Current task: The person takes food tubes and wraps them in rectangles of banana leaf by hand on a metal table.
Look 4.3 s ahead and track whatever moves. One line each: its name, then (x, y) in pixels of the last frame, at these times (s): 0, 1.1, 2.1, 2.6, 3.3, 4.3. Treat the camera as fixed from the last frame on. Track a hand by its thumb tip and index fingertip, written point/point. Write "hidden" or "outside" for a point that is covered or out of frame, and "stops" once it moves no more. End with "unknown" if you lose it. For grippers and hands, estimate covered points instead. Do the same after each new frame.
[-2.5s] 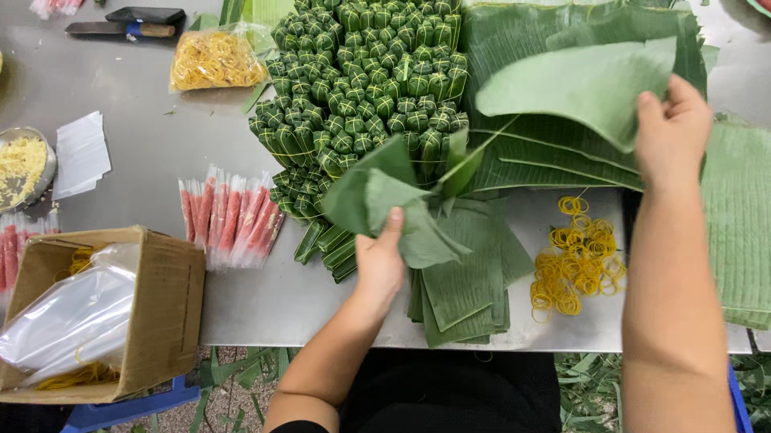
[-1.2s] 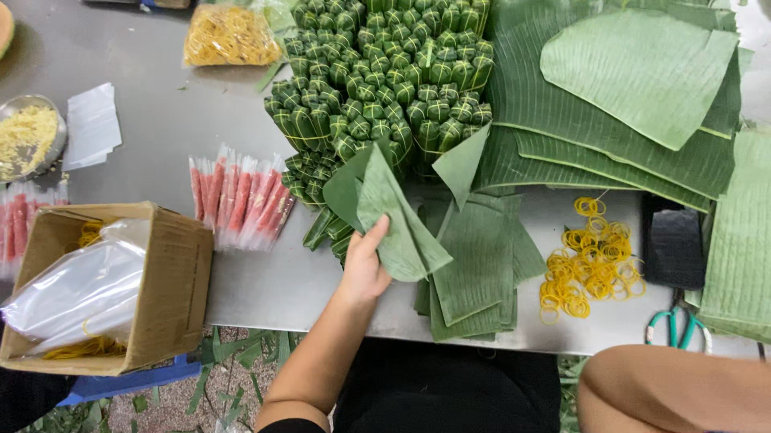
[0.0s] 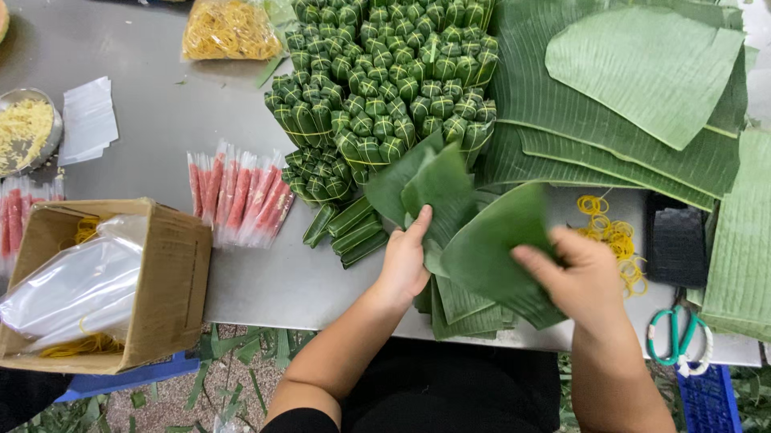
bunch of torn banana leaf pieces: (428, 198) (482, 226) (468, 294) (487, 239) (464, 246) (470, 251)
dark green banana leaf piece: (504, 253) (476, 270) hidden hidden hidden hidden
left hand: (424, 209)/(440, 205) (473, 264)/(485, 250) (482, 315)/(470, 310) (454, 326)/(465, 291) (280, 188)/(265, 181) (446, 255)/(440, 258)
right hand: (515, 252)/(519, 231) (553, 266)/(569, 212) (469, 284)/(491, 287) (503, 263)/(490, 241) (452, 277)/(448, 257) (494, 275)/(500, 278)

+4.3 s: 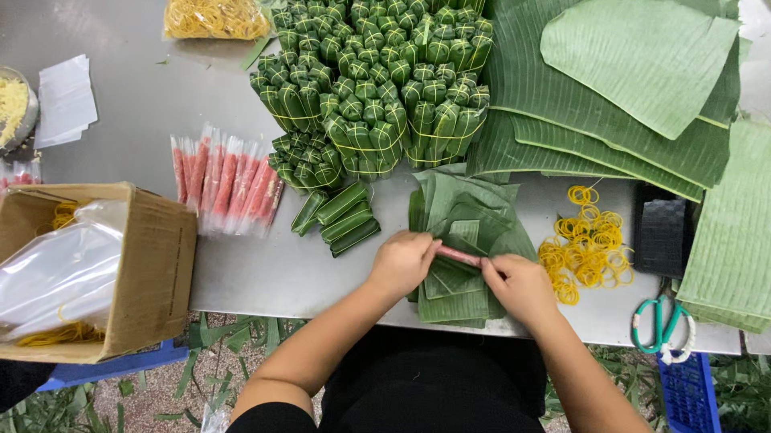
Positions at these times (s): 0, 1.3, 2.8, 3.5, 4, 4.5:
bunch of torn banana leaf pieces: (460, 241) (462, 235) (462, 221) hidden hidden hidden
banana leaf rectangle wrapper: (460, 265) (460, 265) (448, 258) (457, 248) (459, 240) (455, 217)
left hand: (436, 245)/(430, 248) (442, 258)/(453, 247) (452, 283)/(449, 262) (467, 235)/(468, 229) (459, 247)/(462, 230) (457, 229)/(460, 211)
right hand: (484, 265)/(489, 268) (466, 272)/(464, 245) (469, 235)/(469, 214) (468, 252)/(476, 235) (468, 250)/(472, 232) (467, 230)/(471, 213)

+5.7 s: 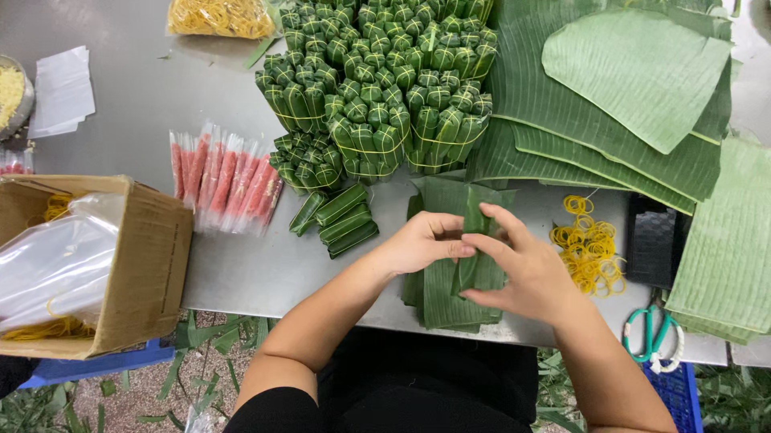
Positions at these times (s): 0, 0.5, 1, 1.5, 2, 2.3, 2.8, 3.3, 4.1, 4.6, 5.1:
banana leaf rectangle wrapper: (475, 244) (476, 241) (487, 267) (490, 259) (499, 278) (493, 273) (494, 247) (473, 226) (433, 204) (484, 250) (457, 303)
yellow rubber band: hidden hidden hidden hidden hidden (572, 201) (510, 246) (472, 238) (467, 239) (477, 250) (455, 296)
left hand: (468, 249)/(483, 228) (478, 286)/(483, 210) (470, 274)/(502, 245) (481, 299)/(489, 226) (484, 320)/(506, 242) (483, 316)/(492, 230) (487, 291)/(497, 212) (475, 272)/(468, 187) (457, 236)/(429, 177) (486, 294)/(479, 208) (436, 350)/(485, 262)
right hand: (470, 293)/(472, 235) (479, 273)/(477, 226) (481, 274)/(472, 262) (509, 251)/(500, 233) (509, 243)/(498, 248) (567, 209)/(571, 206) (527, 245)/(525, 242) (490, 290)/(487, 286) (528, 305)/(501, 300) (489, 292)/(469, 264) (495, 277)/(470, 277)

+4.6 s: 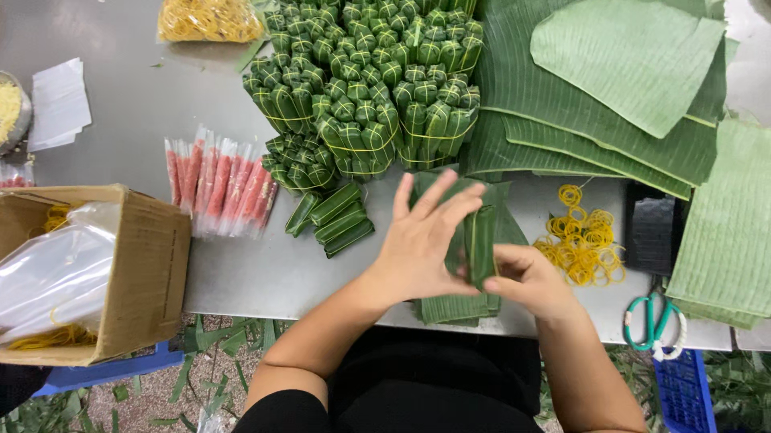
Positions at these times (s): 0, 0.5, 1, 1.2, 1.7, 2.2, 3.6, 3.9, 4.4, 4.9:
large rounded banana leaf piece: (628, 59) (628, 59) (628, 59) (629, 48) (511, 154) (496, 180) (478, 216) (486, 230) (458, 260) (464, 260)
banana leaf rectangle wrapper: (481, 247) (455, 301) (343, 209) stops
yellow rubber band: (475, 247) (453, 293) hidden hidden hidden hidden hidden hidden hidden hidden
left hand: (484, 290)/(472, 204) (434, 348)/(480, 259) (333, 251)/(354, 219) (351, 252)/(353, 226) (444, 216)/(455, 183) (436, 194)/(452, 191) (449, 207)/(458, 221) (474, 257)/(488, 253) (467, 251)/(475, 244) (457, 277)/(448, 275)
right hand: (489, 288)/(468, 261) (494, 273)/(470, 274) (603, 110)/(630, 87) (627, 99)/(635, 101) (512, 225)/(514, 203) (536, 226)/(515, 231) (493, 255)/(502, 239) (491, 227)/(491, 205) (488, 262)/(477, 245) (471, 254)/(468, 242)

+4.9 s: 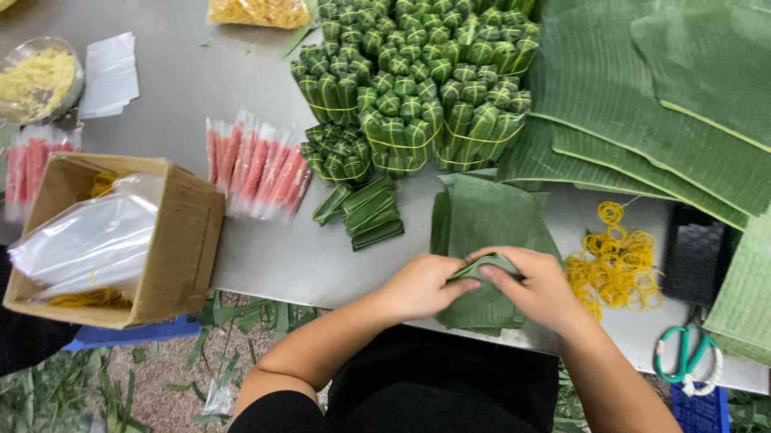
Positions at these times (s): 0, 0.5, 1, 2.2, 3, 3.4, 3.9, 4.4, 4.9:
large rounded banana leaf piece: (484, 267) (472, 252) (469, 252) (482, 257) (489, 250) (486, 234) (468, 288) (477, 283) (481, 276)
pink food tube in plastic: hidden hidden hidden (476, 267) hidden hidden (464, 286) hidden hidden
left hand: (475, 284)/(465, 280) (300, 169)/(284, 169) (259, 158)/(246, 152) (452, 256)/(445, 263) (479, 259)/(480, 247) (479, 241)/(482, 233) (457, 327)/(468, 314) (468, 291)/(469, 282) (472, 286)/(473, 271)
right hand: (491, 262)/(488, 249) (462, 284)/(454, 259) (456, 284)/(455, 259) (501, 272)/(507, 285) (494, 267)/(495, 251) (492, 253)/(491, 235) (482, 304)/(479, 283) (483, 298)/(481, 277) (482, 290)/(489, 271)

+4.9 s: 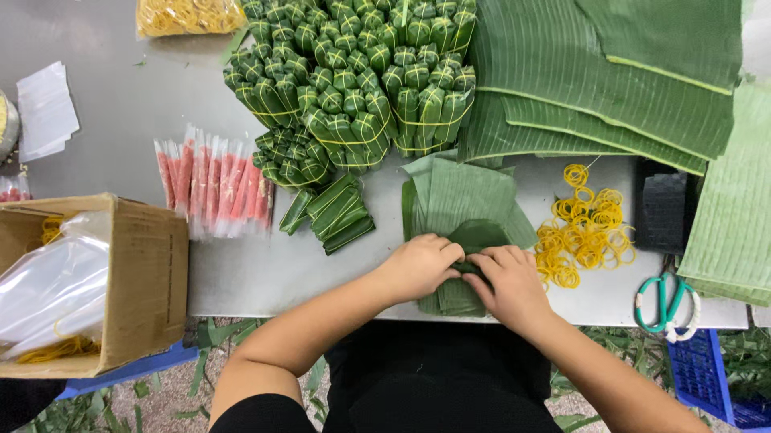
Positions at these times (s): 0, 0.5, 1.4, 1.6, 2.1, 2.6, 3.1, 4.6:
banana leaf rectangle wrapper: (465, 235) (469, 223) (468, 190) (466, 208) (462, 238) (473, 249) (478, 265) (486, 259)
left hand: (456, 276)/(456, 261) (459, 254)/(453, 241) (458, 206)/(458, 182) (469, 225)/(471, 194) (472, 257)/(467, 233) (473, 295)/(460, 207) (476, 274)/(494, 242) (485, 306)/(483, 216)
right hand: (467, 279)/(471, 259) (473, 259)/(475, 239) (473, 209)/(476, 181) (488, 221)/(489, 186) (467, 287)/(458, 241) (482, 290)/(472, 232) (473, 278)/(471, 262) (575, 189)/(579, 182)

